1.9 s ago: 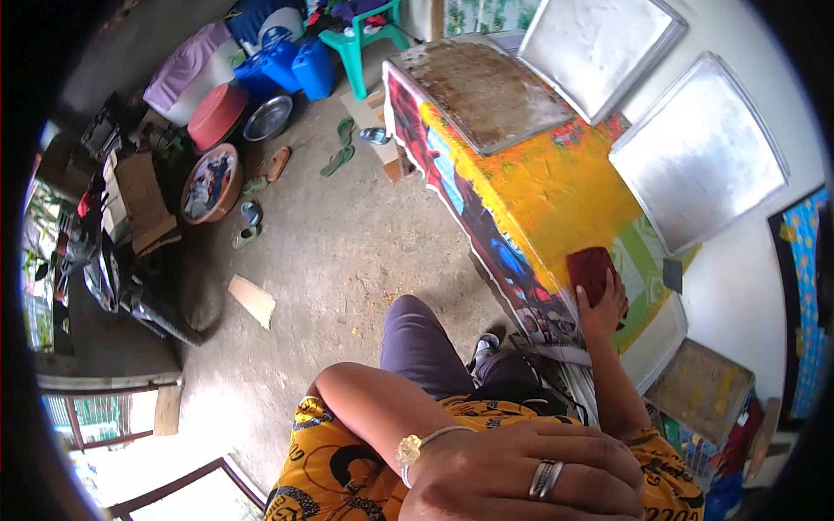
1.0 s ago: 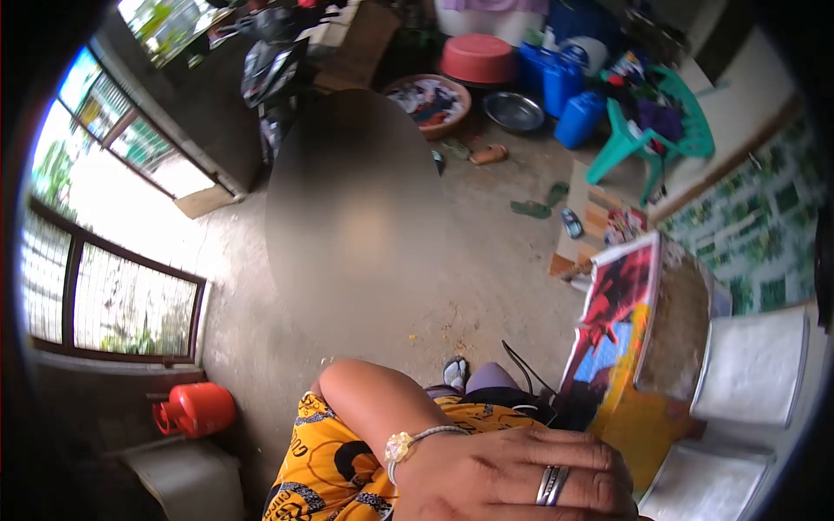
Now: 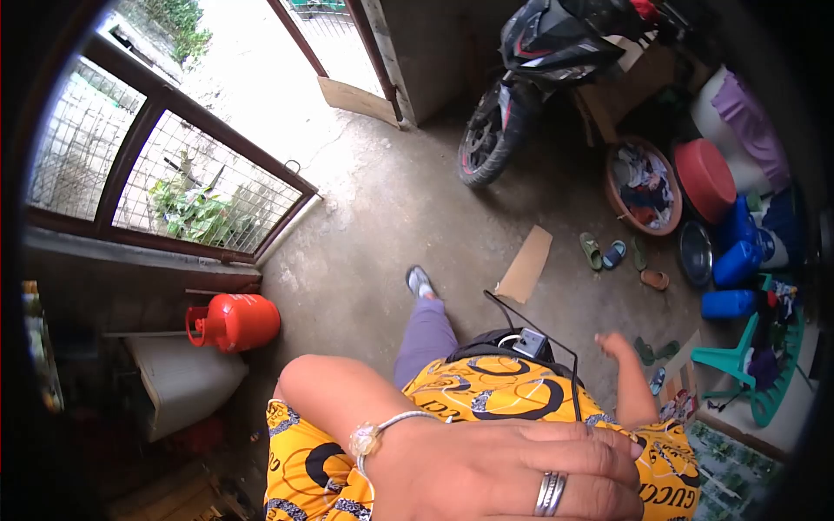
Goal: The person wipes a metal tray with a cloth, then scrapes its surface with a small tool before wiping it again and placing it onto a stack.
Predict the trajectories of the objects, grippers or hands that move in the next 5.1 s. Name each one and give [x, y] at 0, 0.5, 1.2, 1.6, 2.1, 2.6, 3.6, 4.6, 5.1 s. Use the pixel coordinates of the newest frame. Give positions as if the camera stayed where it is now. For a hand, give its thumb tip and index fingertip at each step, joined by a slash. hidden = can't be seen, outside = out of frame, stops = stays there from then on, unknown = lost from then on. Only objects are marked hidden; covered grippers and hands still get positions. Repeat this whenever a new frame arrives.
left hand: outside/[624, 520] outside outside outside unknown
right hand: [593, 340]/[601, 350] [525, 296]/[529, 307] [516, 180]/[517, 184] [492, 168]/[493, 171] [484, 141]/[484, 149] [475, 152]/[473, 157] [307, 326]/[304, 320] [352, 468]/[353, 466] outside

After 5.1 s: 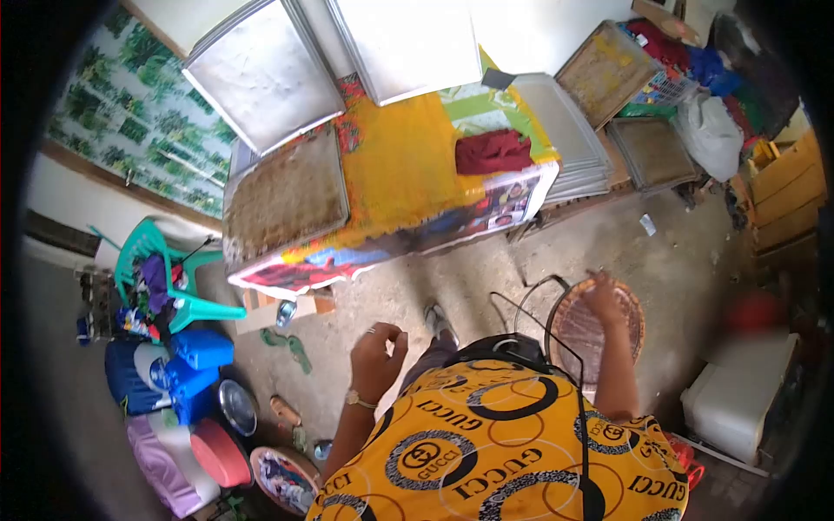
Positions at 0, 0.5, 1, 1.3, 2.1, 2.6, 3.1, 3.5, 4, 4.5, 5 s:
dark red cloth: [493, 152] [493, 152] [498, 146] [499, 151] [500, 150] [491, 148] [484, 151] [484, 148] [491, 150] [466, 160] [450, 180]
dark square scraper: [498, 79] [498, 79] [498, 79] [498, 79] [498, 79] [498, 79] [535, 84] [563, 125] [643, 177] [625, 152] [605, 135]
left hand: [404, 336]/[396, 338] [390, 225]/[386, 196] [501, 155]/[496, 131] [506, 161]/[506, 137] [505, 160]/[503, 135] [508, 155]/[494, 129] [505, 155]/[484, 132] [504, 154]/[486, 131] [509, 162]/[493, 139] [479, 176]/[463, 153] [461, 191]/[445, 171]
right hand: [582, 291]/[590, 273] [561, 212]/[569, 203] [584, 178]/[587, 180] [604, 224]/[607, 227] [642, 268]/[641, 268] [545, 78]/[544, 86] [551, 86]/[548, 90] [578, 127]/[577, 131] [651, 180]/[647, 182] [636, 159]/[634, 164] [619, 144]/[616, 149]

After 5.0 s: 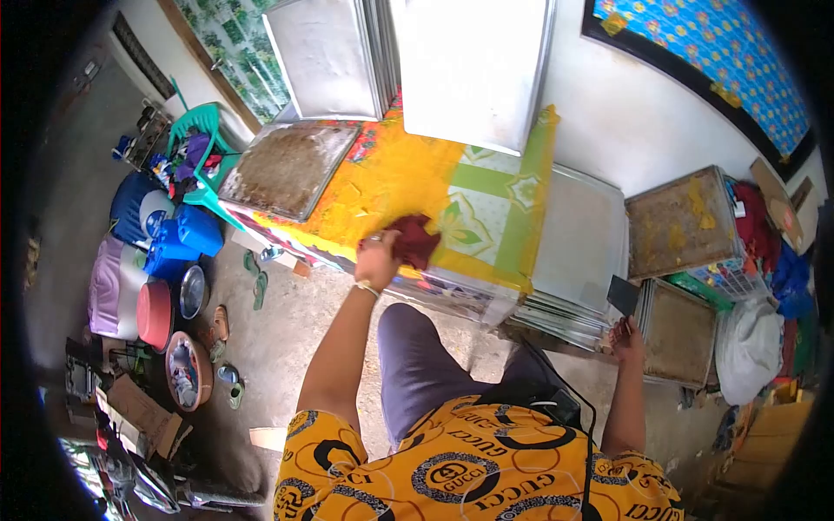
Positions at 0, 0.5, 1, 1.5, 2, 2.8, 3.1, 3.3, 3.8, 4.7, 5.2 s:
dark red cloth: [407, 242] [401, 222] [397, 222] [397, 221] [397, 219] [392, 229] [312, 311] [304, 354] [288, 380] [513, 252] [510, 147]
dark square scraper: [623, 294] [542, 183] [525, 171] [525, 171] [525, 171] [525, 171] [525, 171] [525, 171] [525, 171] [525, 171] [531, 168]
silver metal baking tray: [579, 240] [579, 240] [579, 237] [576, 237] [582, 233] [661, 240] [654, 201] [572, 180] [430, 237] [402, 257] [424, 235]
left hand: [399, 260]/[396, 232] [395, 241]/[387, 216] [394, 238]/[387, 213] [394, 237]/[385, 213] [394, 236]/[386, 213] [379, 248]/[371, 227] [298, 319]/[297, 306] [288, 363]/[290, 350] [273, 396]/[275, 378] [467, 321]/[460, 279] [393, 328]/[412, 326]
right hand: [631, 315]/[625, 317] [558, 194]/[557, 198] [599, 297]/[613, 305] [599, 305]/[608, 313] [617, 282]/[607, 291] [729, 257]/[735, 266] [774, 273]/[765, 267] [720, 240]/[706, 233] [531, 236]/[522, 235] [506, 281]/[513, 255] [509, 171]/[529, 146]

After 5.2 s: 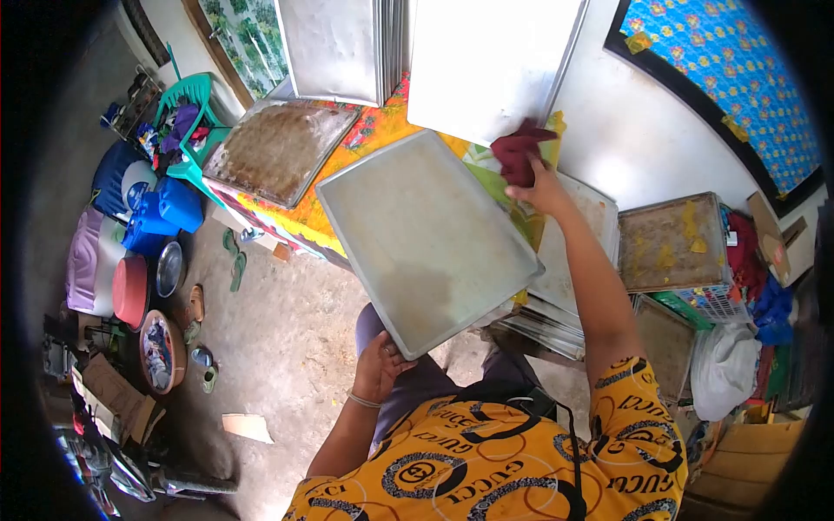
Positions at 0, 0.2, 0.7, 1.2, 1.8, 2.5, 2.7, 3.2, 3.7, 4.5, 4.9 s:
dark red cloth: [520, 152] [514, 175] stops
dark square scraper: [535, 174] [538, 173] [556, 183] [625, 203] [605, 290] [555, 298] [480, 314] [428, 326] [396, 277] [391, 260] [449, 313]
silver metal baking tray: [425, 238] [422, 234] [413, 236] [429, 246] [431, 259] [414, 259] [408, 267] [399, 261] [397, 252] [400, 244] [408, 247]
left hand: [384, 333]/[404, 330] [381, 333]/[401, 332] [380, 330]/[402, 328] [431, 330]/[445, 324] [429, 387]/[416, 358] [398, 346]/[406, 331] [398, 360]/[407, 333] [401, 360]/[408, 329] [398, 358]/[409, 328] [394, 356]/[409, 332] [411, 345]/[431, 338]
right hand: [518, 179]/[540, 155] [536, 167]/[561, 167] [563, 181]/[562, 187] [648, 196]/[632, 192] [609, 301]/[601, 291] [569, 307]/[570, 292] [486, 334]/[484, 315] [442, 349]/[416, 335] [403, 294]/[382, 281] [394, 277]/[376, 267] [464, 335]/[438, 319]

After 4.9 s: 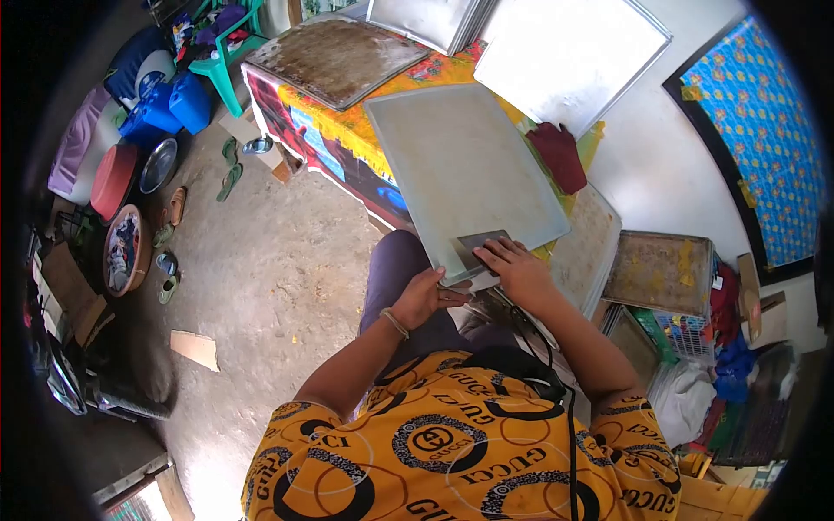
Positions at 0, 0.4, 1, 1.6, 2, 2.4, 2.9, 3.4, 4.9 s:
dark square scraper: [485, 250] [497, 246] [455, 177] [446, 155] [514, 169] [552, 219] [521, 257] [499, 215] [525, 261]
left hand: [444, 268]/[462, 270] [450, 273]/[454, 278] [437, 274]/[440, 280] [436, 276]/[438, 279] [399, 305]/[373, 278] [342, 294]/[334, 267] [478, 264]/[487, 237] [475, 264]/[482, 238] [479, 254]/[489, 228]
right hand: [500, 272]/[480, 248] [510, 265]/[488, 246] [457, 183]/[445, 171] [449, 167]/[435, 158] [518, 178]/[510, 164] [552, 237]/[548, 213] [527, 279]/[508, 258] [503, 229]/[487, 214] [532, 283]/[514, 261]

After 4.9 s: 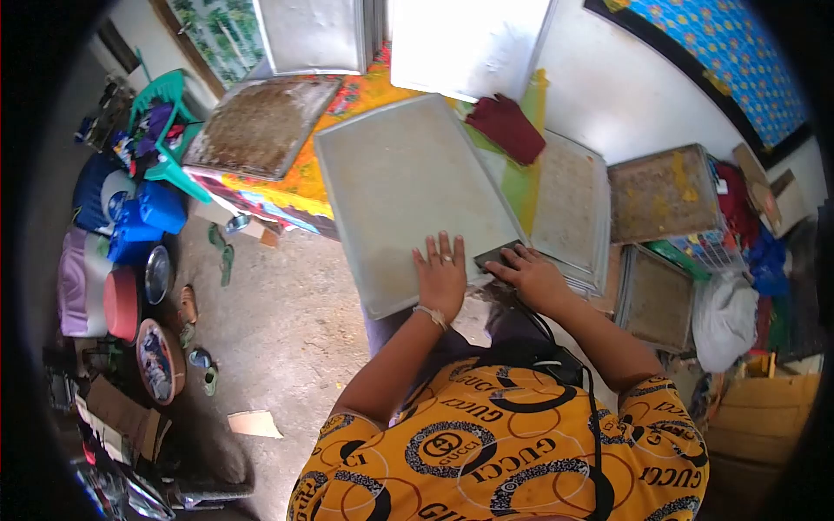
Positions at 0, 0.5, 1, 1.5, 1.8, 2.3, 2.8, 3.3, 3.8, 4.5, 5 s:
dark square scraper: [500, 259] [490, 241] [467, 194] [439, 148] [452, 168] [441, 152] [428, 141] [400, 132] [399, 156] [363, 144] [363, 170]
right hand: [516, 278]/[489, 263] [504, 260]/[478, 241] [474, 211]/[455, 195] [453, 161]/[431, 151] [462, 178]/[440, 167] [454, 156]/[427, 150] [430, 150]/[418, 146] [399, 137]/[390, 136] [408, 164]/[390, 161] [362, 146]/[356, 148] [360, 176]/[355, 176]

